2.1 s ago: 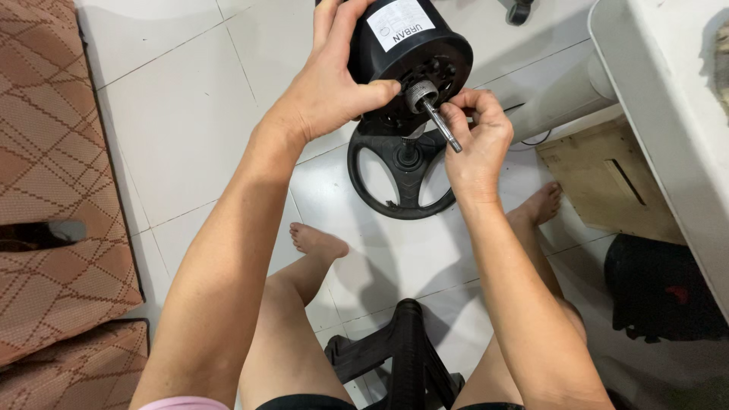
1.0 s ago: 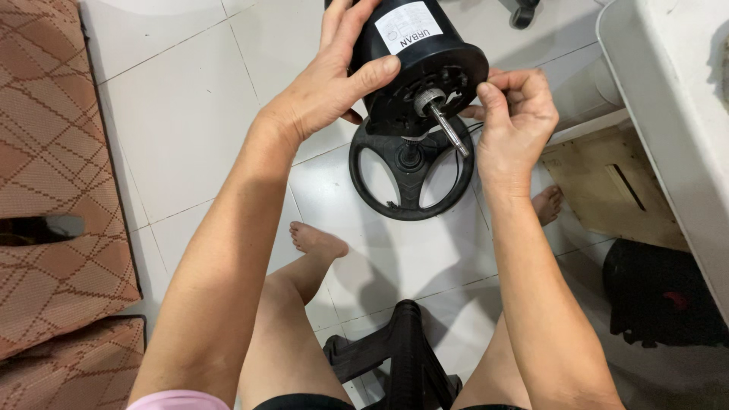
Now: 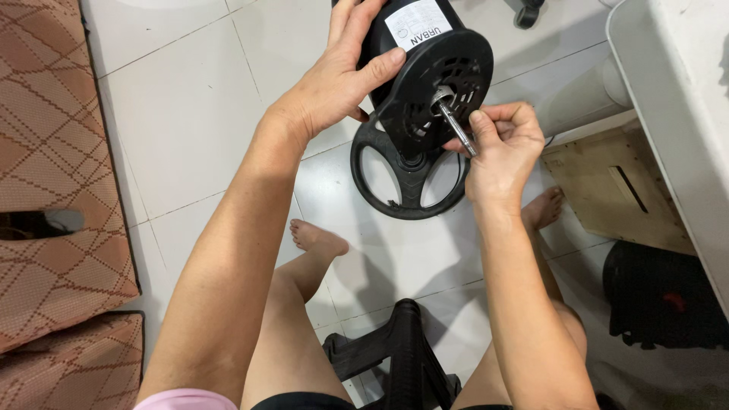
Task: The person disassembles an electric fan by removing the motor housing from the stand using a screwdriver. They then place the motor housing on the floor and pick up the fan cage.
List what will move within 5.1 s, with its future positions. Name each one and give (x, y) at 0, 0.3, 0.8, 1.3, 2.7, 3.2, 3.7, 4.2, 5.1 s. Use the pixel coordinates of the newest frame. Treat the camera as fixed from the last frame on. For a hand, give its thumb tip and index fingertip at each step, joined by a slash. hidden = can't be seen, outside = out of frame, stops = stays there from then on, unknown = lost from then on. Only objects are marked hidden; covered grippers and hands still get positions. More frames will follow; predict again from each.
round black motor cover plate: (440, 93) (444, 88) (466, 117) (451, 101) (437, 86) stops
small metal screw: hidden hidden hidden hidden hidden hidden (480, 82) (463, 84) (464, 86)
left hand: (406, 61)/outside (408, 66)/outside (421, 109)/outside (425, 108)/(386, 2) (410, 123)/outside (408, 108)/outside (408, 108)/(387, 1) (407, 115)/outside (410, 101)/(383, 2)
right hand: (476, 108)/(483, 115) (487, 108)/(499, 110) (504, 135)/(520, 138) (499, 104)/(514, 106) (483, 80)/(495, 86) (478, 80)/(484, 82) (482, 85)/(487, 80) (469, 89)/(472, 86) (465, 88)/(478, 92)

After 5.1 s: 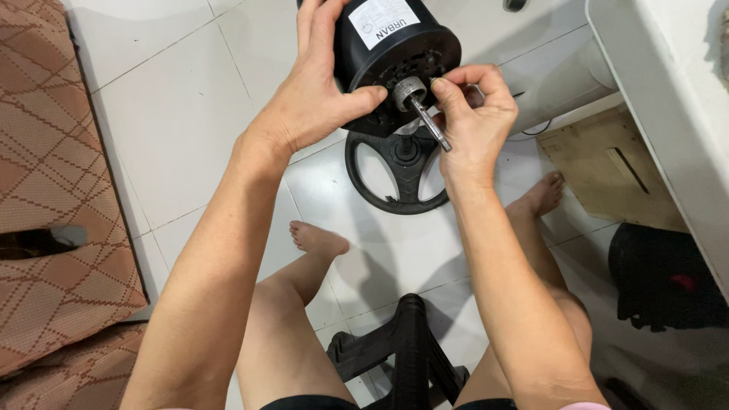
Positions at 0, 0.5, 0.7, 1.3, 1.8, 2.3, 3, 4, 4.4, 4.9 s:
small metal screw: (433, 80) (431, 79) (432, 75) (431, 79) (430, 78) (430, 78) (429, 78) (463, 92) (458, 97) hidden
left hand: (379, 99)/outside (385, 102)/outside (384, 101)/outside (382, 100)/outside (384, 100)/outside (383, 101)/outside (384, 100)/outside (389, 100)/outside (392, 97)/outside (393, 88)/(407, 18)
right hand: (435, 81)/(447, 84) (435, 81)/(440, 80) (435, 79)/(440, 73) (435, 84)/(441, 74) (432, 82)/(440, 79) (432, 82)/(441, 80) (431, 84)/(438, 82) (468, 95)/(479, 96) (459, 102)/(477, 69) (453, 115)/(461, 71)

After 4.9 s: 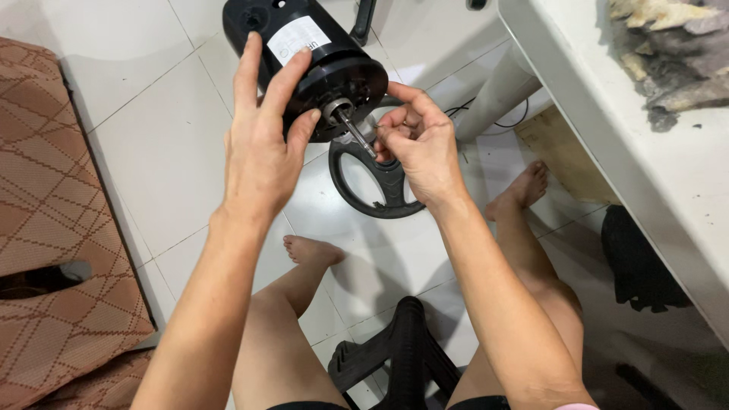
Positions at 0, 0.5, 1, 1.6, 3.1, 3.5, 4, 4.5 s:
round black motor cover plate: (337, 98) (359, 115) (364, 128) (350, 100) (336, 92) (330, 97) stops
left hand: (312, 117)/(305, 56) (321, 146)/(330, 108) (318, 181)/(342, 120) (320, 131)/(322, 91) (321, 93)/(305, 61) (318, 94)/(299, 57) (321, 95)/(315, 45) (316, 85)/(319, 36)
right hand: (383, 131)/(385, 88) (382, 136)/(392, 91) (389, 126)/(395, 109) (378, 125)/(376, 110) (377, 106)/(378, 78) (373, 113)/(372, 89) (368, 120)/(367, 89) (368, 121)/(367, 92)

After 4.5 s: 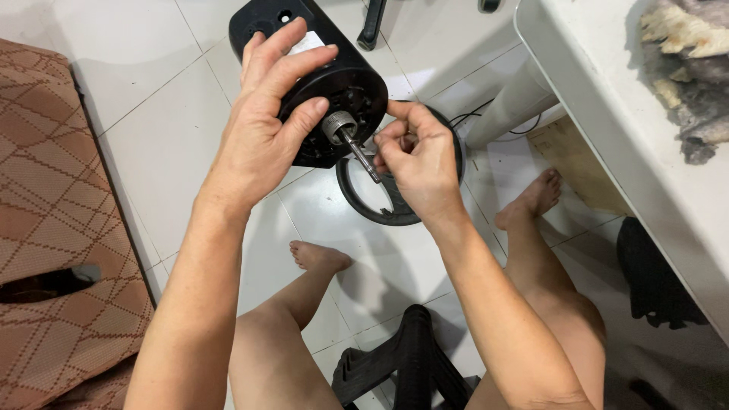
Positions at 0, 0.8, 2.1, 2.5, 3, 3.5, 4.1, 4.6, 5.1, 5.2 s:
small metal screw: hidden hidden (393, 160) (386, 158) (377, 155) (379, 139) (382, 120) (370, 114) (363, 113) (361, 113)
left hand: (327, 106)/(330, 55) (337, 111)/(344, 63) (325, 107)/(337, 70) (327, 105)/(336, 70) (316, 107)/(321, 69) (328, 110)/(323, 59) (339, 112)/(347, 61) (339, 115)/(347, 65) stops
right hand: (381, 138)/(379, 108) (378, 151)/(374, 112) (396, 159)/(384, 109) (378, 169)/(357, 127) (391, 153)/(393, 83) (377, 136)/(380, 54) (386, 126)/(390, 121) (372, 122)/(375, 116) (370, 118)/(371, 115) (370, 115)/(371, 117)

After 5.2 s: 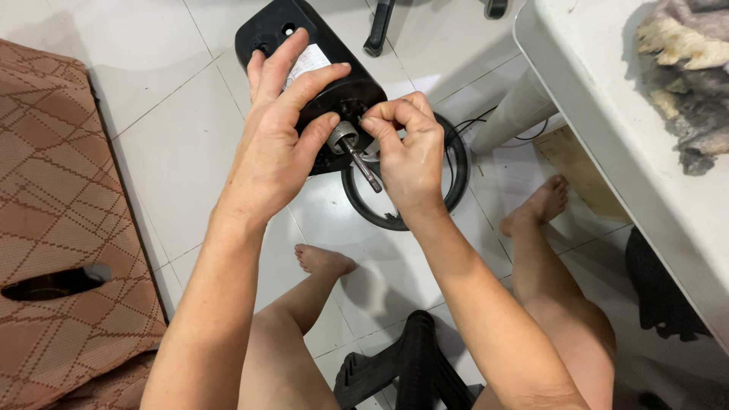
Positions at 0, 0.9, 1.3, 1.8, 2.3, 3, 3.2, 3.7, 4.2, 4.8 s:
round black motor cover plate: (339, 122) (336, 124) (335, 124) (336, 127) (334, 124) (334, 126) (334, 126) (325, 124) (326, 129) (312, 115)
left hand: (336, 125)/(345, 73) (332, 124)/(341, 73) (331, 125)/(339, 73) (331, 125)/(341, 76) (330, 124)/(338, 75) (331, 122)/(337, 77) (331, 122)/(337, 78) (321, 115)/(326, 73) (326, 122)/(332, 84) (308, 105)/(313, 65)
right hand: (369, 121)/(369, 123) (362, 117)/(365, 126) (365, 116)/(367, 127) (365, 117)/(372, 122) (362, 119)/(364, 118) (363, 130)/(358, 121) (358, 141)/(351, 131) (402, 108)/(398, 103) (483, 183)/(479, 181) (444, 179)/(441, 176)

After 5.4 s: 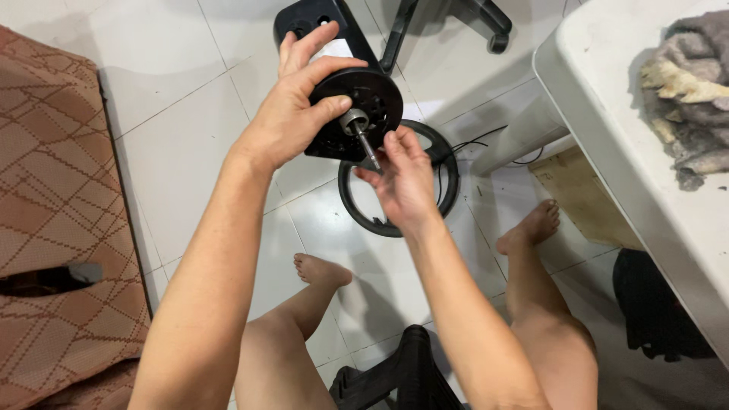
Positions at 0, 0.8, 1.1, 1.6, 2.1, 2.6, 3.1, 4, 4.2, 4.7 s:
stained grey rag: (688, 98) (688, 98) (688, 98) (688, 98) (688, 98) (720, 76) outside outside outside hidden
left hand: (349, 108)/(363, 69) (353, 106)/(357, 70) (364, 119)/(359, 70) (355, 106)/(356, 69) (357, 97)/(356, 65) (359, 94)/(358, 63) (357, 95)/(357, 66) (353, 97)/(351, 68) (354, 97)/(352, 68) (347, 97)/(350, 76)
right hand: (392, 133)/(383, 131) (391, 202)/(388, 203) (390, 235)/(386, 236) (364, 289)/(361, 292) (536, 206)/(537, 201) outside (495, 228)/(549, 222) (723, 134)/(719, 126) (571, 147)/(559, 139) (411, 130)/(409, 124)

